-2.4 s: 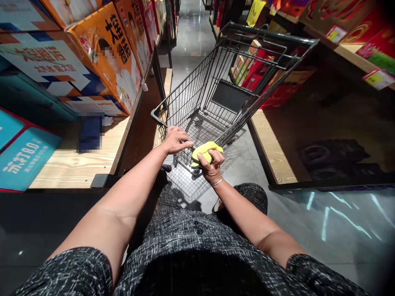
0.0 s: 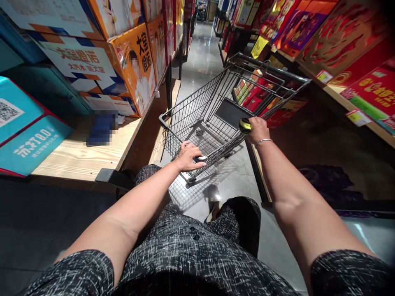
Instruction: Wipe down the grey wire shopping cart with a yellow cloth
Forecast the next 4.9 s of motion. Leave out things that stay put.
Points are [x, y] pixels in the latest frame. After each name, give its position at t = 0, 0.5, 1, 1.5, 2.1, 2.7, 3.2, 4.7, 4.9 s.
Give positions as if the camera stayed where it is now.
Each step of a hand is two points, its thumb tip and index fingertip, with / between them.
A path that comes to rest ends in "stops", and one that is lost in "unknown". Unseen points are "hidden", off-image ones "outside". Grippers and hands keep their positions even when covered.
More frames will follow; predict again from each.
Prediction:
grey wire shopping cart: [222, 117] [227, 119] [247, 130] [254, 137] [250, 139] [252, 138] [250, 137] [244, 139] [245, 137]
yellow cloth: [245, 125] [225, 139] [203, 148] [204, 151] [196, 167] [210, 167] [210, 161] hidden [287, 155]
left hand: [206, 165]/[202, 161] [202, 160]/[204, 155] [192, 155]/[193, 151] [185, 150]/[188, 146] [191, 145]/[190, 145] [201, 151]/[202, 148] [189, 139]/[188, 143] [190, 147]/[197, 140] [197, 147]/[202, 141]
right hand: [246, 130]/[244, 124] [231, 143]/[227, 141] [211, 153]/[203, 144] [201, 161]/[193, 155] [196, 174]/[190, 172] [209, 173]/[203, 171] [214, 164]/[207, 159] unknown

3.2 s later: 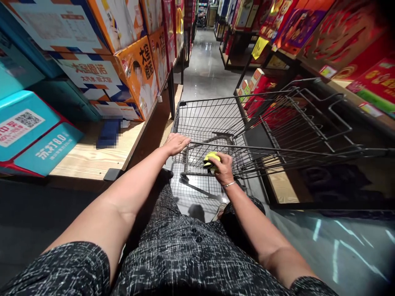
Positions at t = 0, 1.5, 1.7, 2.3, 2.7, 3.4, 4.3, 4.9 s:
grey wire shopping cart: [250, 136] [244, 138] [246, 135] [243, 135] [239, 133] [242, 136] [237, 138] [236, 139]
yellow cloth: [212, 160] hidden [290, 153] [218, 160] [211, 169] [215, 165] [254, 157] [224, 168]
left hand: [190, 139]/[189, 143] [192, 147]/[199, 140] [198, 147]/[204, 141] [202, 152]/[215, 142] [200, 152]/[214, 141] [205, 154]/[220, 139] stops

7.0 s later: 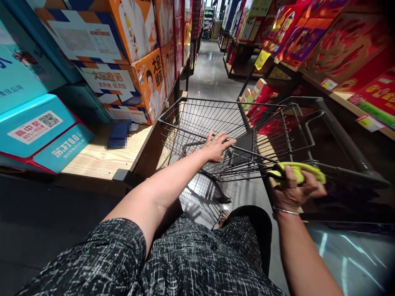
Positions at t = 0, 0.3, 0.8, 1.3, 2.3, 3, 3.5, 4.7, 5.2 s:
grey wire shopping cart: [238, 144] [239, 143] [233, 143] [233, 143] [233, 143] [233, 139] [236, 139] [233, 133] [221, 130]
yellow cloth: [297, 173] [232, 179] [240, 178] [267, 177] [365, 174] [344, 168] [306, 164] [252, 110] [289, 118]
left hand: [219, 156]/[234, 141] [222, 159]/[239, 146] [219, 155]/[235, 146] [220, 155]/[235, 146] [222, 156]/[234, 147] [226, 158]/[238, 147] [217, 146]/[226, 132] [225, 130]/[220, 129] [223, 136]/[218, 135]
right hand: [283, 178]/[285, 168] [231, 186]/[225, 179] [247, 183]/[239, 174] unknown

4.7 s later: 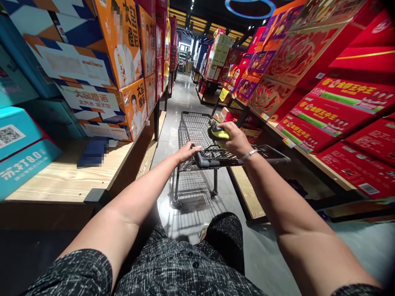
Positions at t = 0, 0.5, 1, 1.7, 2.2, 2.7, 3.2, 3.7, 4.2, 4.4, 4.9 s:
grey wire shopping cart: [207, 150] [191, 143] [189, 145] [189, 148] [195, 147] [202, 153] [228, 158] [218, 149] [213, 153] [213, 153] [198, 148]
yellow cloth: [218, 132] [243, 139] [262, 144] [220, 148] [194, 168] [258, 169] [223, 173] [227, 168] [253, 171] [233, 171] [214, 165]
left hand: [200, 147]/[197, 146] [200, 152]/[195, 151] [195, 151]/[192, 150] [195, 150]/[192, 149] [189, 149]/[188, 149] [178, 148]/[178, 145] [182, 160]/[191, 147] [182, 158]/[184, 155] [162, 134]/[161, 130] [181, 145]/[179, 131] [200, 151]/[207, 154]

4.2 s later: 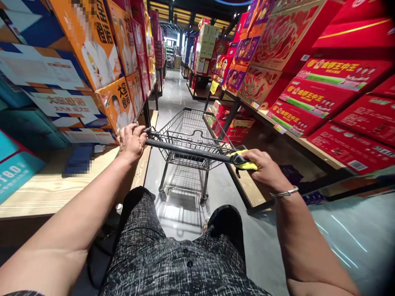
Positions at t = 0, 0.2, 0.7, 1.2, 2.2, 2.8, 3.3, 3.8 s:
grey wire shopping cart: [190, 146] [189, 147] [169, 143] [173, 143] [190, 147] [197, 156] stops
yellow cloth: [243, 161] [222, 163] [200, 160] [205, 141] [189, 143] [191, 165] [189, 178] [184, 198]
left hand: [147, 134]/[146, 130] [167, 143]/[164, 128] [186, 146]/[196, 149] [199, 154]/[189, 154] [152, 136]/[159, 135] [190, 175]/[182, 159] [185, 186]/[185, 181] [187, 194]/[187, 186]
right hand: [249, 167]/[238, 160] [231, 170]/[218, 159] [203, 167]/[199, 157] [204, 146]/[202, 141] [186, 148]/[186, 138] [192, 161]/[190, 160] [196, 165]/[189, 169] [187, 185]/[176, 196]

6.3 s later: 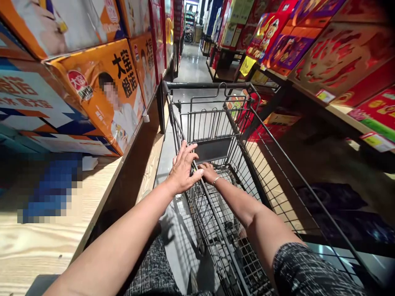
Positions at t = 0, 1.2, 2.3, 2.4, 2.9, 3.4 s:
grey wire shopping cart: [231, 177] [231, 159] [229, 156] [231, 156] [230, 162] [230, 165]
yellow cloth: hidden [239, 117] [227, 169] [227, 171] [225, 171] [220, 175]
left hand: [202, 171]/[200, 161] [193, 150]/[206, 144] [203, 149]/[204, 134] [202, 148]/[203, 137] [200, 136]/[202, 134] [200, 138]/[201, 136]
right hand: [199, 172]/[194, 172] [242, 125]/[240, 116] [228, 173]/[225, 166] [222, 177]/[221, 171] [219, 176]/[217, 173] [212, 180]/[212, 174]

